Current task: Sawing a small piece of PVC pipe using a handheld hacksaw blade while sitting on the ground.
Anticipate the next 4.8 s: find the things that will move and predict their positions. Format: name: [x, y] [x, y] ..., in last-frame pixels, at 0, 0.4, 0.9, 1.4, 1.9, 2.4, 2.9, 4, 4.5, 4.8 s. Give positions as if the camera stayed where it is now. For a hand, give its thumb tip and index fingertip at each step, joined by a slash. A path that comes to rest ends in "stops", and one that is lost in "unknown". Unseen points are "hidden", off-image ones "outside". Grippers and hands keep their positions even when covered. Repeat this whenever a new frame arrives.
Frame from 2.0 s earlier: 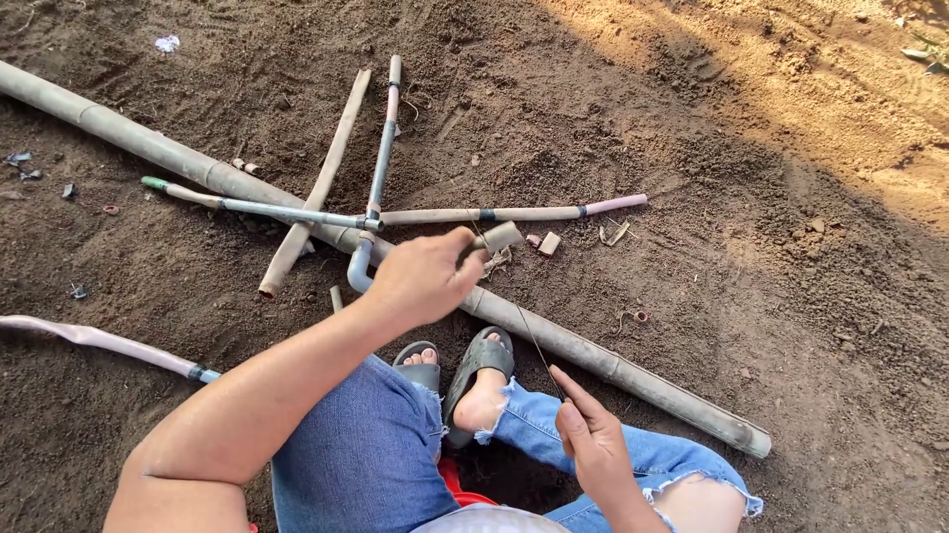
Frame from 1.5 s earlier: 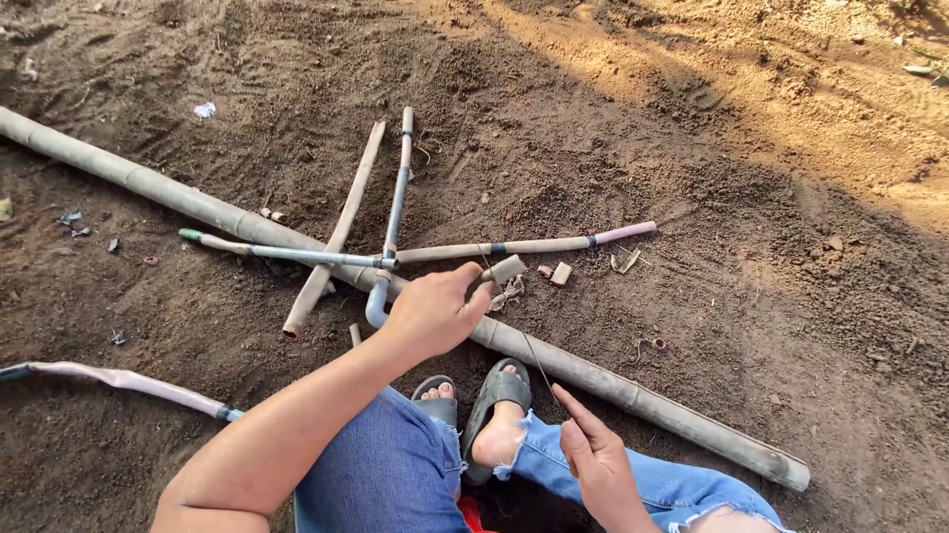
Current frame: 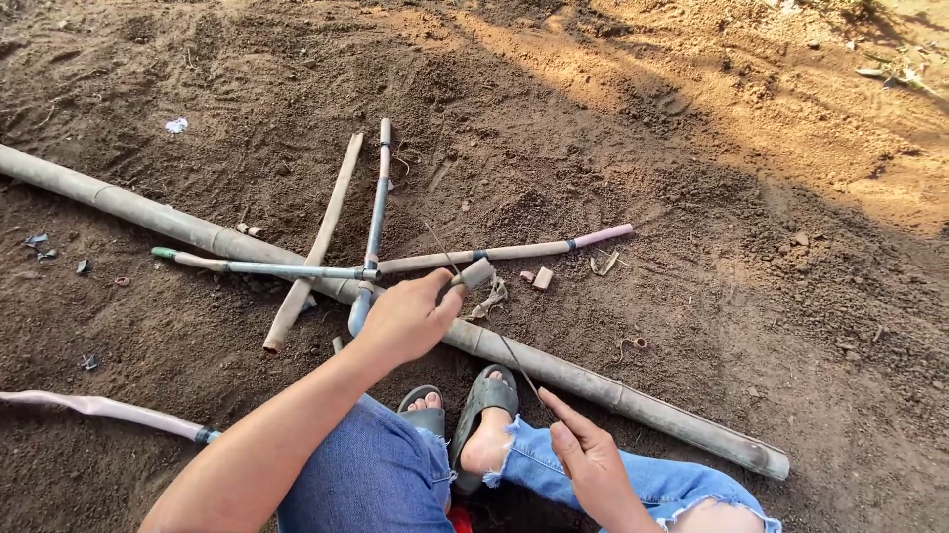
short grey PVC pipe piece: [455, 284] [461, 281] [451, 288] [476, 305] [487, 314] [480, 301] [463, 268] [454, 266] [484, 279] [456, 264]
hacksaw blade: [495, 329] [488, 323] [472, 312] [485, 313] [502, 323] [507, 330] [527, 338] [509, 333] [515, 327] [497, 318]
left hand: [459, 293]/[451, 296] [469, 304]/[458, 295] [454, 293]/[444, 295] [470, 310]/[459, 311] [487, 323]/[475, 325] [480, 312]/[469, 313] [465, 285]/[456, 274] [456, 272]/[443, 271] [481, 293]/[459, 297] [458, 283]/[437, 283]
right hand: [555, 427]/[542, 392] [556, 428]/[540, 392] [538, 424]/[523, 392] [547, 425]/[533, 389] [547, 418]/[534, 382] [551, 417]/[538, 382] [569, 424]/[551, 388] [561, 436]/[547, 400] [560, 425]/[543, 392] [550, 430]/[533, 395]

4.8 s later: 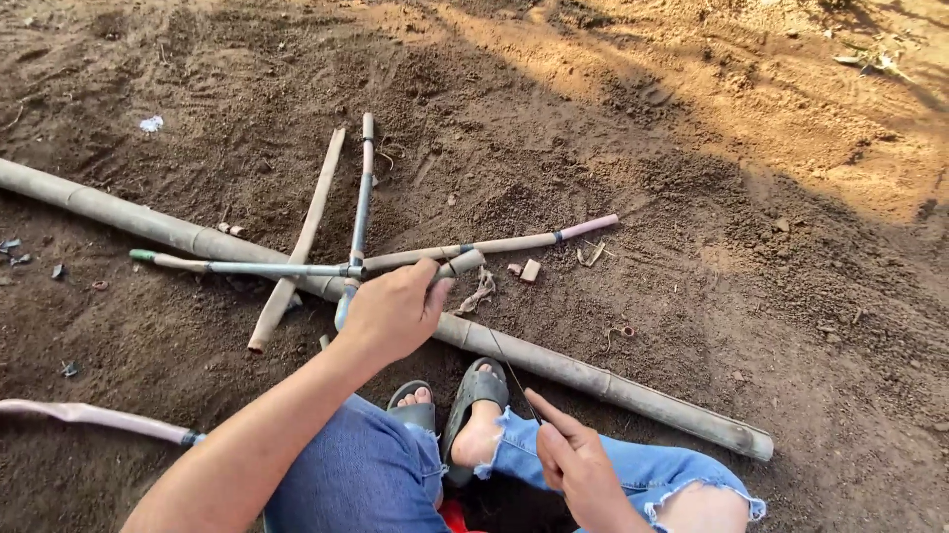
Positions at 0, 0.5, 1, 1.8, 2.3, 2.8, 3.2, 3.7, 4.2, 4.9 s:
short grey PVC pipe piece: [443, 272] [459, 297] [463, 291] [468, 306] [452, 293] [459, 291] [462, 297] [476, 320] [443, 298] [434, 269]
hacksaw blade: [486, 324] [489, 330] [488, 316] [529, 335] [522, 358] [504, 335] [501, 329] [492, 328] [477, 328] [503, 339]
left hand: [445, 291]/[425, 292] [461, 305]/[439, 306] [463, 297]/[469, 298] [469, 302]/[479, 327] [458, 306]/[455, 303] [460, 305]/[443, 304] [464, 309]/[443, 309] [475, 336]/[458, 330] [448, 314]/[429, 310] [430, 279]/[421, 274]
right hand: [544, 433]/[526, 400] [537, 424]/[522, 390] [534, 429]/[536, 383] [577, 416]/[571, 378] [578, 443]/[565, 411] [559, 432]/[548, 401] [557, 423]/[544, 395] [543, 419]/[532, 390] [546, 433]/[533, 401] [554, 430]/[544, 398]

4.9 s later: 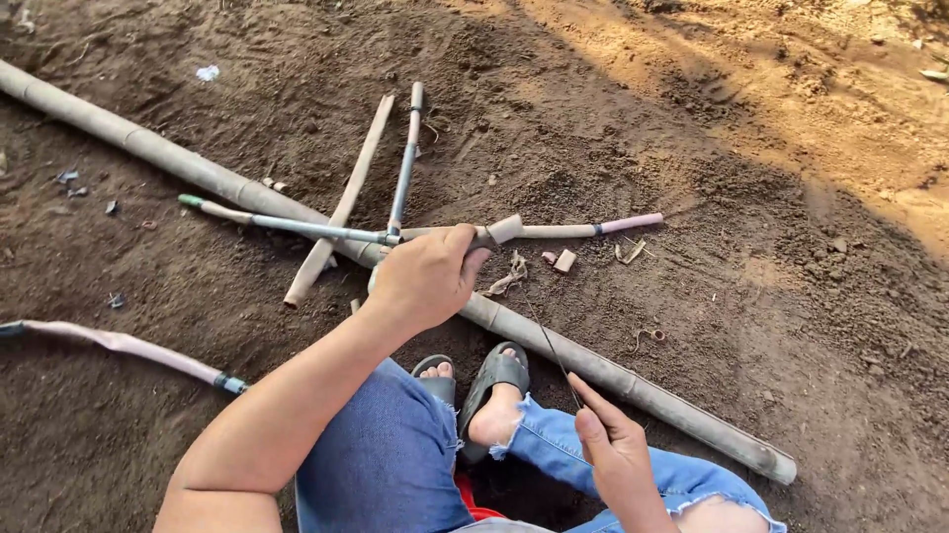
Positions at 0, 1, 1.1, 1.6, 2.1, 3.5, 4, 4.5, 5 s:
short grey PVC pipe piece: [480, 240] [496, 255] [465, 242] [491, 267] [504, 273] [478, 254] [479, 249] [461, 229] [457, 232]
hacksaw blade: [537, 320] [533, 321] [522, 328] [521, 313] [525, 310] [561, 324] [534, 325] [524, 325] [524, 323]
left hand: [475, 249]/[466, 243] [499, 279]/[479, 274] [464, 244]/[457, 234] [479, 265]/[459, 268] [503, 283]/[480, 280] [489, 267]/[473, 244] [484, 260]/[471, 242] [463, 238]/[455, 233] [459, 242]/[446, 244]
right hand: [579, 417]/[571, 385] [576, 409]/[567, 376] [576, 420]/[566, 386] [562, 413]/[554, 381] [559, 400]/[551, 368] [629, 422]/[618, 388] [592, 437]/[584, 403] [587, 447]/[582, 401] [582, 435]/[569, 401]

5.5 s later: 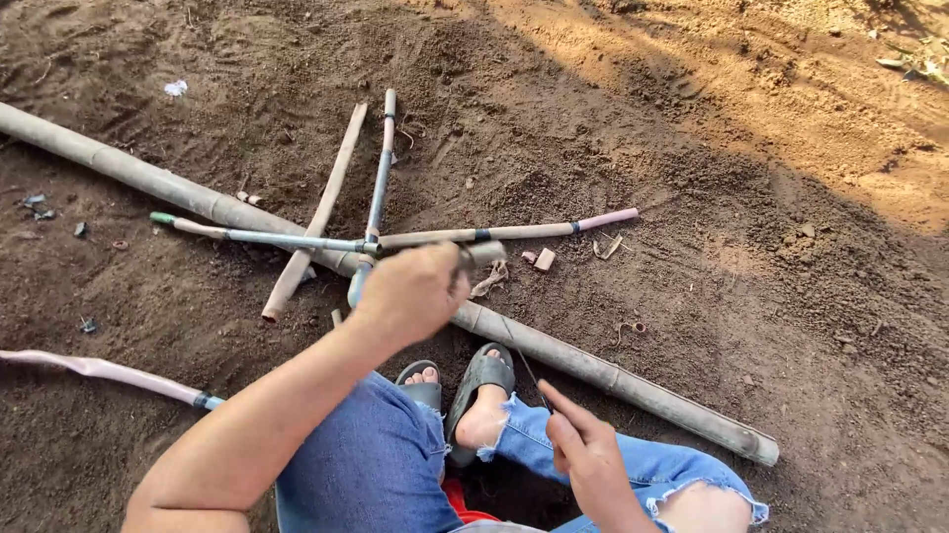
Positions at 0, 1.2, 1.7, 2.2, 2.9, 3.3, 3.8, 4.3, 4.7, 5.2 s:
short grey PVC pipe piece: [464, 259] [485, 268] [486, 279] [497, 282] [492, 274] [498, 280] [496, 277] [482, 266] [477, 270] [470, 265]
hacksaw blade: [504, 321] [516, 324] [521, 330] [526, 330] [536, 324] [532, 326] [529, 323] [514, 318] [509, 318] [498, 317]
left hand: [447, 265]/[441, 258] [482, 279]/[467, 271] [491, 292]/[474, 290] [492, 282]/[490, 292] [491, 293]/[494, 277] [492, 294]/[477, 286] [491, 291]/[478, 276] [480, 287]/[467, 277] [476, 284]/[460, 276] [468, 272]/[452, 268]
right hand: [555, 427]/[541, 395] [555, 411]/[542, 379] [541, 430]/[544, 382] [551, 428]/[550, 384] [572, 423]/[566, 385] [571, 415]/[561, 384] [569, 411]/[558, 377] [560, 416]/[549, 385] stops

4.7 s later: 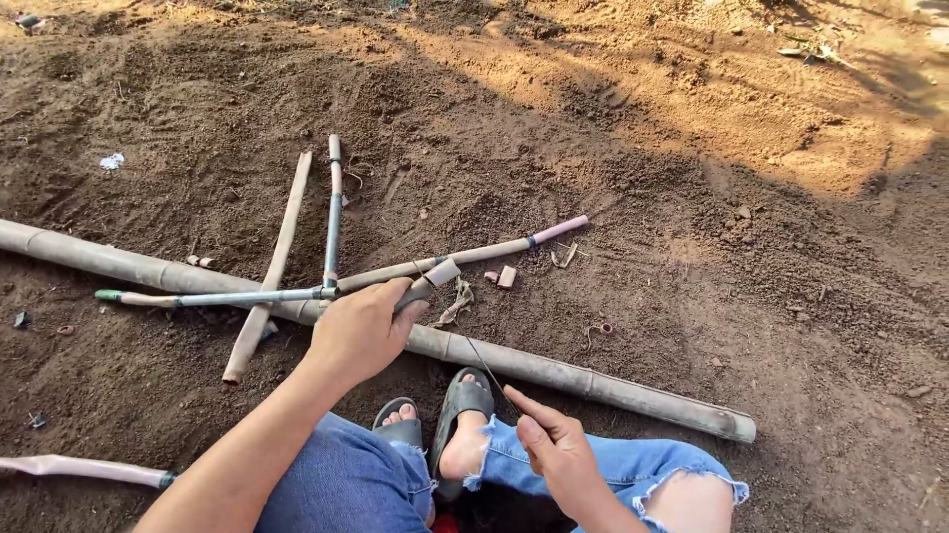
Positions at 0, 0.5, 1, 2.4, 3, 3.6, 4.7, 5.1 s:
short grey PVC pipe piece: [418, 289] [410, 284] [379, 269] [410, 275] [410, 278] [412, 283] [409, 290] [391, 271]
hacksaw blade: [461, 330] [449, 331] [436, 322] [479, 333] [475, 338] [471, 334] [467, 341] [456, 329]
left hand: [419, 302]/[403, 297] [409, 291]/[392, 290] [381, 277]/[361, 276] [409, 286]/[395, 268] [412, 283]/[388, 292] [414, 298]/[391, 299] [410, 294]/[390, 298] [405, 286]/[382, 298]

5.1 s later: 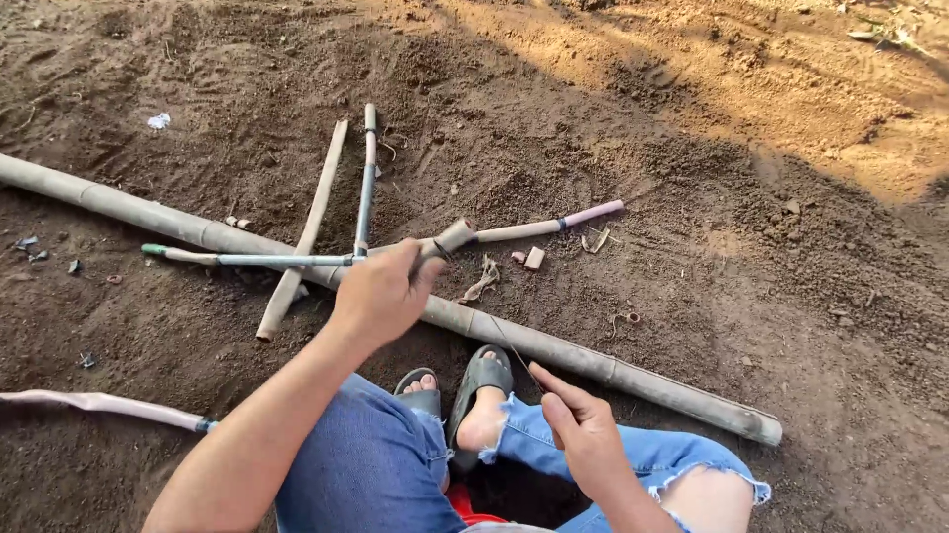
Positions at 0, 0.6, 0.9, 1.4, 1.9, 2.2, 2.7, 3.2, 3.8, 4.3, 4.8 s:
short grey PVC pipe piece: [429, 250] [449, 269] [433, 254] [434, 261] [432, 259] [447, 267] [458, 274] [454, 267] [444, 257] [457, 270] [455, 262]
hacksaw blade: [488, 312] [489, 308] [483, 304] [497, 318] [491, 321] [504, 323] [498, 302] [500, 311] [502, 324] [483, 291] [497, 321]
left hand: [441, 266]/[418, 277] [449, 275]/[440, 257] [442, 273]/[426, 271] [446, 278]/[432, 283] [439, 267]/[419, 278] [454, 275]/[446, 267] [460, 286]/[443, 289] [460, 286]/[452, 267] [443, 264]/[440, 253] [457, 280]/[442, 280] [456, 284]/[441, 289]
right hand: [549, 400]/[534, 372] [552, 396]/[538, 367] [550, 405]/[535, 374] [557, 407]/[542, 377] [551, 413]/[536, 385] [557, 408]/[543, 378] [572, 400]/[553, 375] [568, 423]/[558, 388] [557, 419]/[537, 394] [545, 400]/[526, 366] [546, 404]/[530, 371]

